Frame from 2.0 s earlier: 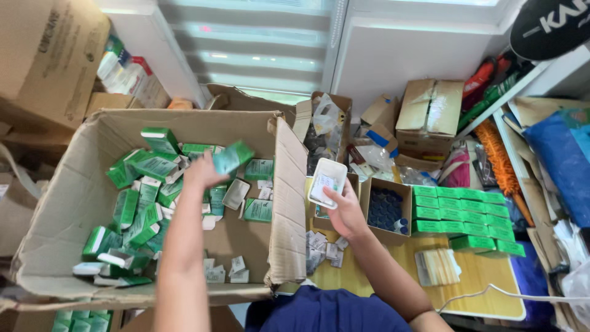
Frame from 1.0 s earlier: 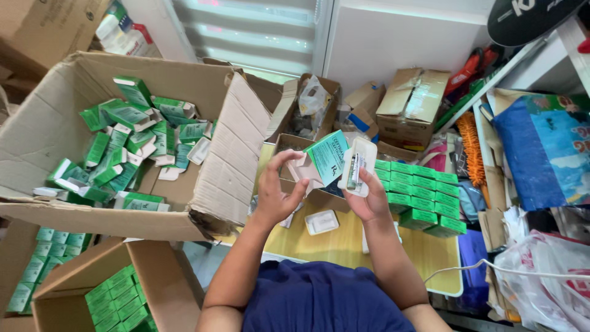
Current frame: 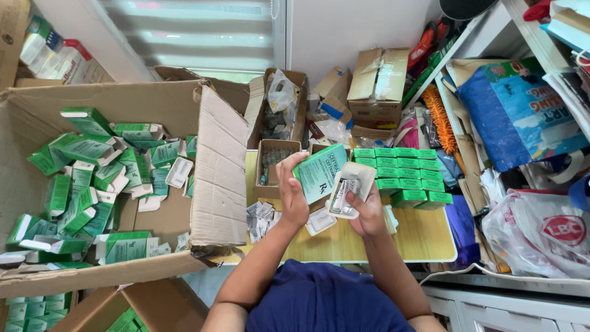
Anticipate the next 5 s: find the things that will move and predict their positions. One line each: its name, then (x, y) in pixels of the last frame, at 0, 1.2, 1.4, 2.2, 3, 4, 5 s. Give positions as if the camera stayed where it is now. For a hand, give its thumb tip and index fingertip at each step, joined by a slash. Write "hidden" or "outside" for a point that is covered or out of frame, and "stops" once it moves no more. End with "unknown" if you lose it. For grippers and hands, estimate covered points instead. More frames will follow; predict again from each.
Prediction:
green medicine carton: (320, 172) (322, 197) (319, 184) (324, 195) (339, 201) (366, 209) (425, 232)
white plastic tray with vials and leaflet: (351, 190) (353, 193) (340, 193) (356, 181) (360, 191) hidden hidden
left hand: (291, 175)/(302, 155) (310, 191)/(313, 182) (324, 204)/(308, 169) (323, 212)/(338, 203) (336, 215)/(351, 209) (367, 220)/(375, 189) (372, 233)/(377, 200)
right hand: (348, 195)/(353, 169) (353, 196)/(348, 180) (340, 195)/(340, 178) (356, 182)/(363, 167) (351, 194)/(367, 187) (385, 200)/(387, 188) (436, 238)/(438, 222)

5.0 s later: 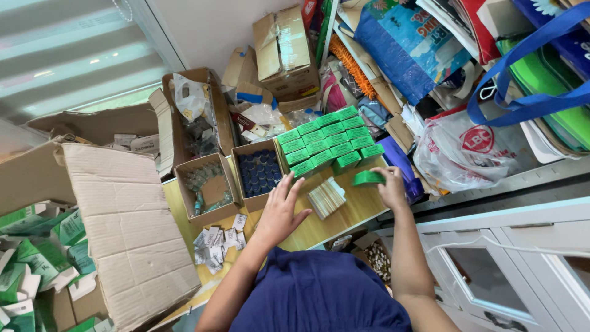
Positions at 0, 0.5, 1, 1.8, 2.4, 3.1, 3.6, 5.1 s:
green medicine carton: (368, 178) (324, 172) (323, 164) stops
white plastic tray: (268, 219) (268, 219) (268, 219) (268, 219) (268, 219) (268, 219) (268, 219) (236, 227)
left hand: (310, 213)/(301, 181) (329, 231)/(337, 194) (329, 196)/(311, 178) (331, 185)/(320, 178) (304, 201)/(298, 193) (228, 278)/(217, 271) (227, 272)/(220, 263) (229, 227)/(224, 212)
right hand: (376, 182)/(372, 167) (341, 174)/(327, 162) (372, 139)/(385, 131) (327, 188)/(326, 179) (314, 184)/(320, 184) (240, 240)/(233, 236) (221, 239)/(216, 235) (242, 232)/(241, 232)

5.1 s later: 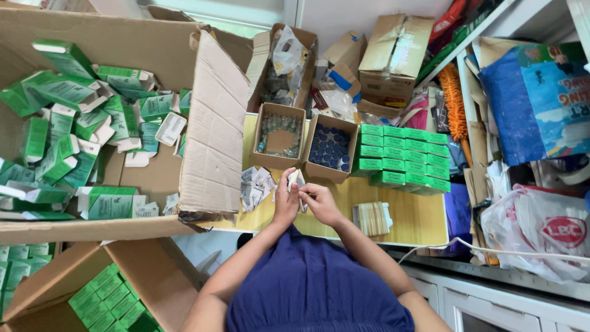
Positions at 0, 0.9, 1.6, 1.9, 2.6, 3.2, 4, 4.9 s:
white plastic tray: (296, 187) (311, 185) (278, 190) (279, 189) (267, 191) (241, 208) (272, 182) (87, 297)
blue-capped glass vial: hidden hidden (333, 158) (278, 192) (262, 198) (237, 216) (266, 187) (84, 306)
clear glass ampoule: hidden hidden hidden hidden hidden hidden (277, 183) (98, 289)
left hand: (296, 182)/(292, 169) (303, 183)/(297, 166) (258, 181)/(277, 174) (261, 176)/(280, 173) (262, 191)/(262, 176) (246, 218)/(231, 196) (283, 190)/(266, 166) (83, 299)/(65, 285)
right hand: (299, 194)/(297, 194) (321, 181)/(318, 179) (335, 156)/(333, 153) (289, 188)/(282, 179) (273, 162)/(277, 159) (269, 120)/(269, 115) (278, 175)/(269, 164) (95, 117)/(93, 112)

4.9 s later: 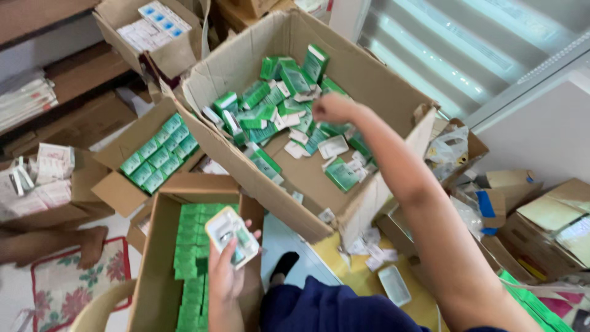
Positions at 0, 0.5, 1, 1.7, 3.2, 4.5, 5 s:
white plastic tray: (231, 237) (205, 243) (227, 236) (319, 230) (451, 238) (409, 254) (431, 265)
green medicine carton: (341, 173) (341, 173) (341, 173) (341, 173) (346, 185) (376, 243) (415, 250)
blue-capped glass vial: (228, 243) (200, 246) (223, 240) (312, 233) (437, 234) hidden hidden
clear glass ampoule: (242, 239) (214, 244) (236, 237) (329, 234) hidden hidden hidden
folded white leaflet: hidden hidden hidden (364, 145) (459, 240) (413, 250) (435, 262)
left hand: (234, 239)/(228, 216) (202, 242)/(199, 226) (224, 235)/(223, 218) (317, 236)/(314, 205) (338, 188)/(354, 169) (370, 249)/(394, 243) (398, 242)/(411, 232)
right hand: (319, 121)/(320, 117) (332, 158)/(337, 152) (351, 157)/(363, 156) (367, 148)/(360, 141) (458, 238)/(469, 230) (417, 250)/(404, 233) (437, 263)/(426, 244)

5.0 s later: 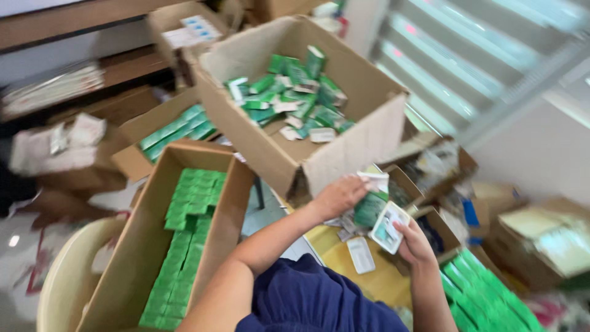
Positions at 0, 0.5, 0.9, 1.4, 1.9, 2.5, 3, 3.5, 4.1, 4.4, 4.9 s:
white plastic tray: (390, 227) (379, 248) (391, 223) (373, 234) (363, 239) hidden hidden hidden hidden hidden hidden
green medicine carton: (371, 203) (377, 203) (364, 227) (352, 245) (355, 248) (367, 253) (368, 260) (375, 265) (388, 275) (442, 301) (440, 299)
folded white leaflet: (394, 224) (385, 249) (396, 225) (378, 237) hidden hidden hidden hidden hidden hidden hidden
white plastic tray: (360, 255) (360, 255) (360, 255) (360, 255) (360, 255) (360, 255) (360, 255) (360, 255) (360, 255) (360, 255) (370, 265)
left hand: (358, 198)/(369, 189) (382, 222)/(382, 197) (361, 251)/(376, 241) (353, 267)/(367, 259) (354, 268)/(369, 261) (372, 276)/(368, 229) (373, 281)/(373, 234) (378, 286)/(381, 239) (388, 294)/(402, 248) (405, 302)/(423, 263) (384, 271)/(393, 248)
right hand: (394, 223)/(388, 209) (387, 243)/(389, 228) (400, 225)/(400, 215) (375, 233)/(384, 224) (362, 246)/(361, 232) (390, 242)/(389, 232) (377, 249)/(380, 240) (382, 258)/(384, 254) (389, 278)/(395, 262) (439, 310)/(447, 290) (427, 310)/(435, 292)

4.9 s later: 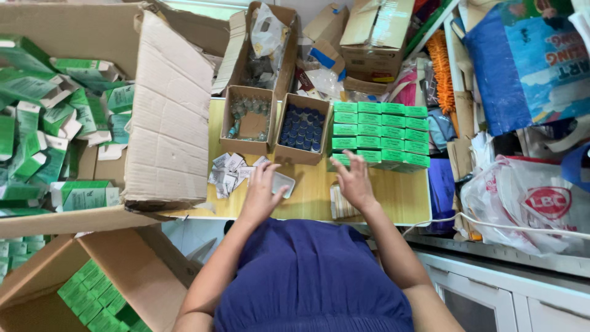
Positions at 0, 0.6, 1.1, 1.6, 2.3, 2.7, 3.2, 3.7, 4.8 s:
white plastic tray: (282, 184) (259, 174) (241, 173) (244, 166) (263, 173) (316, 146) (267, 169) (204, 211) (247, 184)
white plastic tray: hidden hidden hidden hidden hidden (250, 177) (300, 196) stops
left hand: (287, 188)/(278, 166) (256, 190)/(236, 175) (249, 178)/(227, 166) (252, 173)/(232, 162) (262, 179)/(252, 161) (234, 163)/(245, 166) (264, 167)/(258, 154) (176, 213)/(198, 197) (249, 184)/(245, 166)
right hand: (338, 176)/(332, 160) (271, 191)/(273, 190) (260, 189)/(260, 190) (265, 182)/(267, 182) (274, 179)/(274, 185) (332, 132)/(321, 136) (273, 157)/(271, 164) (235, 112)/(232, 103) (259, 154)/(252, 150)

